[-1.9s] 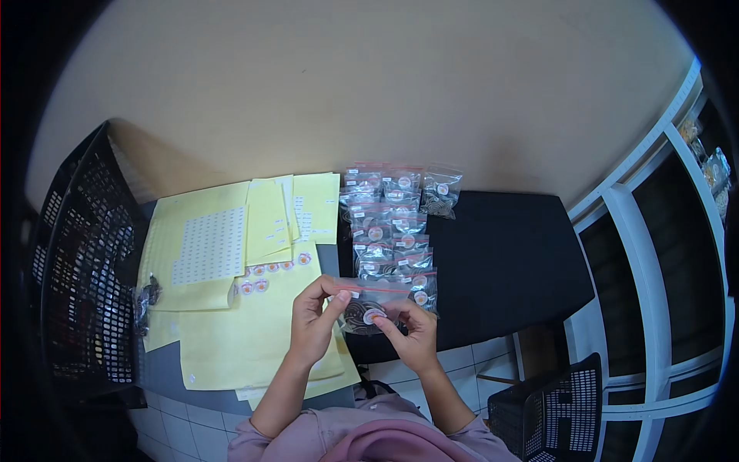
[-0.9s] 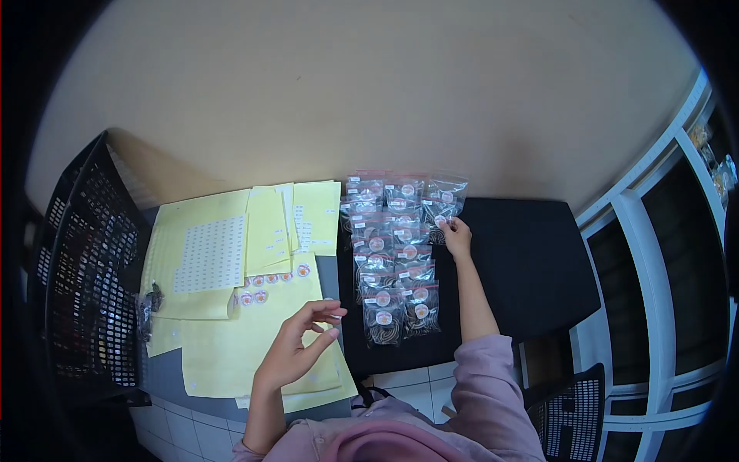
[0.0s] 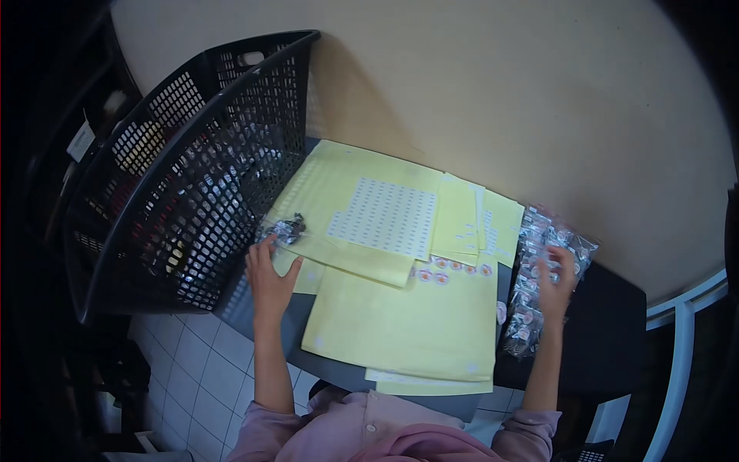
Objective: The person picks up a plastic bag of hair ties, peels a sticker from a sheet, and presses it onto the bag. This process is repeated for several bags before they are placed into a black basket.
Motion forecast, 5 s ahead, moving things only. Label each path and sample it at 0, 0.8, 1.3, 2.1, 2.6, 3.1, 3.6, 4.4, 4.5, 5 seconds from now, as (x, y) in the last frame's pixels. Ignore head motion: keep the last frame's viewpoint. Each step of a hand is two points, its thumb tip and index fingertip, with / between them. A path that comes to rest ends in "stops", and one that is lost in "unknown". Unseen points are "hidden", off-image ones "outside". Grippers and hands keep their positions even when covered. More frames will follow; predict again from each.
zip bag of dark hair ties: (289, 229) (301, 233) (321, 243) (387, 303) (375, 333) (297, 288) (274, 283) (309, 257) stops
left hand: (296, 265)/(277, 243) (303, 272)/(308, 271) (291, 237)/(291, 228) (384, 289)/(383, 285) (352, 319)/(367, 316) (268, 255)/(276, 265) (258, 233)/(269, 240) (324, 211)/(331, 217) stops
right hand: (541, 261)/(548, 250) (313, 237)/(318, 213) (316, 243)/(330, 213) (391, 294)/(393, 285) (395, 327)/(383, 319) (323, 284)/(326, 253) (328, 231)/(351, 204) (328, 223)/(335, 207) (329, 219)/(336, 206) (335, 216)/(337, 212)

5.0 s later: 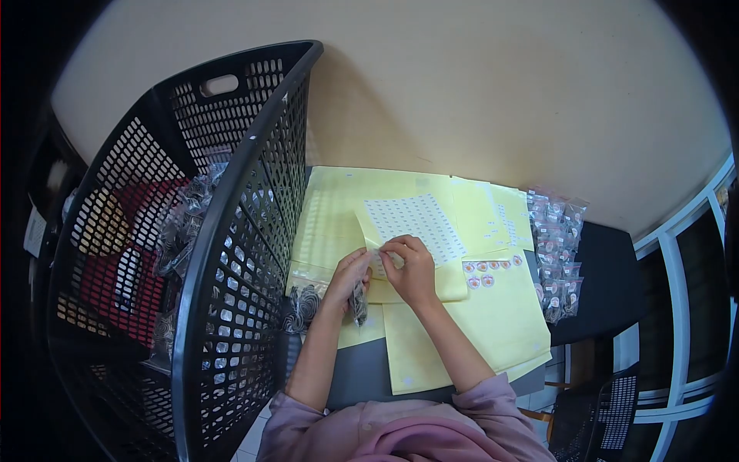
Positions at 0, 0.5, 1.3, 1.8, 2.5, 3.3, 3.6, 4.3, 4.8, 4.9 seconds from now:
zip bag of dark hair ties: (358, 301) (364, 275) (448, 300) (479, 303) (477, 308) (474, 356) (472, 355) (470, 355) (497, 299) (498, 299)
small white label: (378, 251) (399, 259) (446, 276) (471, 279) (468, 290) hidden hidden hidden hidden hidden
round pink sticker: (487, 281) (487, 281) (487, 281) (487, 281) (487, 281) (487, 281) (488, 281) (498, 269) (520, 306) (514, 306)
left hand: (369, 253)/(375, 252) (349, 257)/(318, 230) (437, 284)/(443, 261) (470, 290)/(474, 270) (459, 287)/(467, 284) (493, 337)/(488, 326) (484, 343)/(483, 298) (482, 346)/(483, 299) (495, 279)/(487, 254) (493, 276)/(485, 252)
right hand: (385, 254)/(386, 249) (375, 279)/(400, 231) (455, 281)/(456, 275) (480, 283)/(481, 279) (490, 292)/(510, 289) (501, 283)/(499, 276) (499, 282)/(495, 279) (502, 270)/(501, 266) (533, 305)/(528, 298) (524, 308)/(511, 296)

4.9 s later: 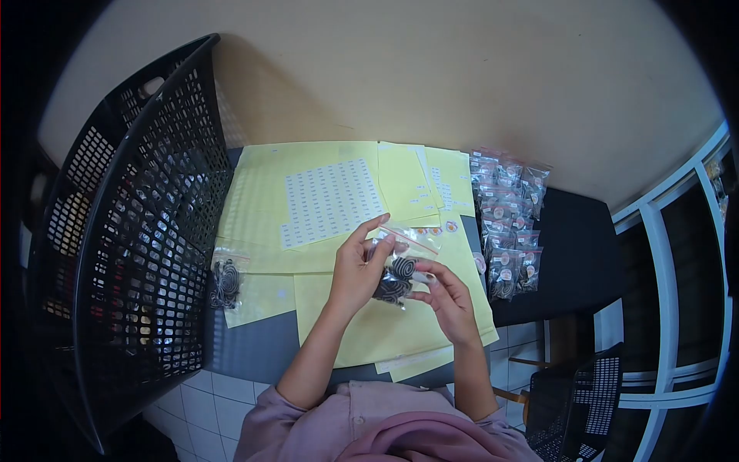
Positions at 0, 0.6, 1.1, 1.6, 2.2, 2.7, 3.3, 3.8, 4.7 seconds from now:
zip bag of dark hair ties: (400, 268) (400, 274) (404, 273) (405, 275) (411, 266) (392, 272) (343, 274) (366, 278) (539, 212)
small white label: hidden hidden hidden hidden (394, 243) (367, 251) (303, 255) (339, 258) hidden
round pink sticker: (421, 277) (406, 272) (411, 269) (410, 277) (414, 271) (390, 275) (330, 279) (361, 280) (543, 213)
left hand: (392, 242)/(386, 216) (395, 293)/(397, 258) (400, 291)/(402, 257) (407, 290)/(406, 264) (408, 270)/(407, 266) (388, 271)/(384, 260) (321, 269)/(318, 252) (363, 291)/(349, 252) (248, 299)/(216, 286)
right hand: (432, 279)/(417, 265) (416, 279)/(417, 275) (426, 279)/(418, 273) (432, 288)/(416, 279) (416, 276)/(454, 237) (397, 277)/(426, 234) (341, 287)/(368, 224) (368, 273)/(398, 223) (544, 217)/(552, 209)

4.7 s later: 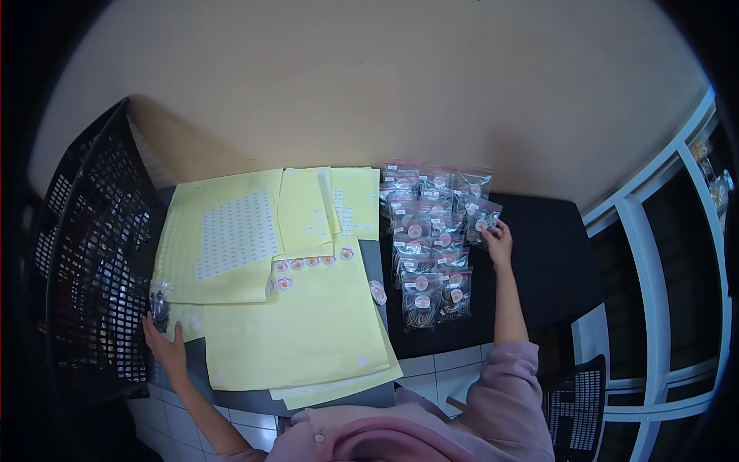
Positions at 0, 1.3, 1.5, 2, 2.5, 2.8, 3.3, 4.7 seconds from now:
zip bag of dark hair ties: (482, 223) (461, 215) stops
zip bag of dark hair ties: (161, 307) (200, 302) (233, 310) (236, 322) (235, 341) (196, 350) (219, 322) (221, 302)
left hand: (172, 325)/(147, 313) (165, 326)/(126, 307) (164, 316)/(140, 284) (165, 321)/(142, 291) (155, 337)/(146, 302) (131, 305)/(130, 286) (181, 267)/(190, 266) (172, 279)/(163, 252)
right hand: (482, 229)/(494, 219) (154, 307)/(154, 304) (159, 312)/(158, 308) (166, 321)/(164, 316) (171, 334)/(171, 334) (184, 285)/(186, 260) (192, 278)/(196, 276) (168, 293)/(178, 248)

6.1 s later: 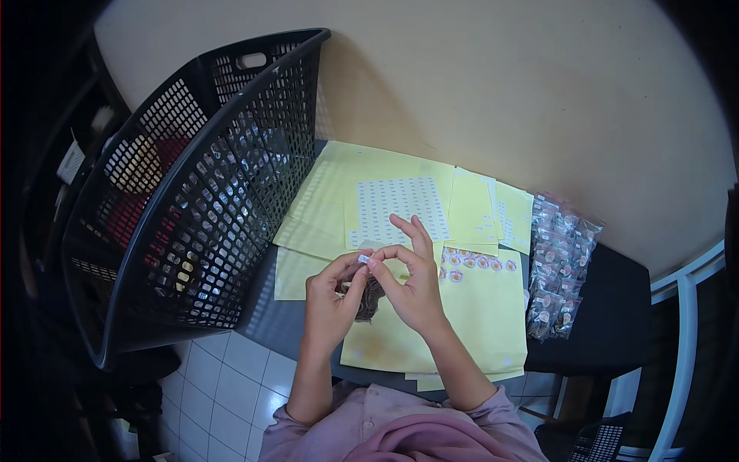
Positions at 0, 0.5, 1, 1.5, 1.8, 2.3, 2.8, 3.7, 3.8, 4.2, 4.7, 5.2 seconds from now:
zip bag of dark hair ties: (367, 297) (365, 296) (316, 283) (415, 338) (422, 334) (422, 334) (437, 314) (444, 293) (445, 293) (447, 288) (477, 298) (540, 321)
small white label: (364, 260) (369, 261) (294, 251) hidden hidden hidden (436, 290) (433, 270) (432, 268) (434, 262) (464, 270) (529, 300)
round pink sticker: (455, 276) (455, 276) (455, 276) (455, 276) (453, 279) (453, 282) (472, 289) (440, 302) (441, 299) (442, 295) (461, 302) (518, 324)
left hand: (364, 270)/(368, 253) (368, 277)/(373, 257) (297, 260)/(300, 246) (431, 317)/(429, 277) (432, 318)/(428, 273) (432, 319)/(426, 273) (435, 294)/(441, 278) (428, 269)/(442, 270) (428, 268)/(441, 265) (447, 297)/(443, 270) (475, 306)/(471, 284) (525, 317)/(520, 293)
right hand: (372, 265)/(377, 264) (370, 267)/(384, 269) (458, 255)/(467, 246) (463, 280)/(467, 275) (458, 277)/(462, 276) (464, 278)/(467, 277) (481, 286)/(481, 284) (452, 296)/(460, 288) (455, 291)/(474, 272) (456, 288)/(483, 263) (484, 308)/(513, 277) (541, 332)/(569, 301)

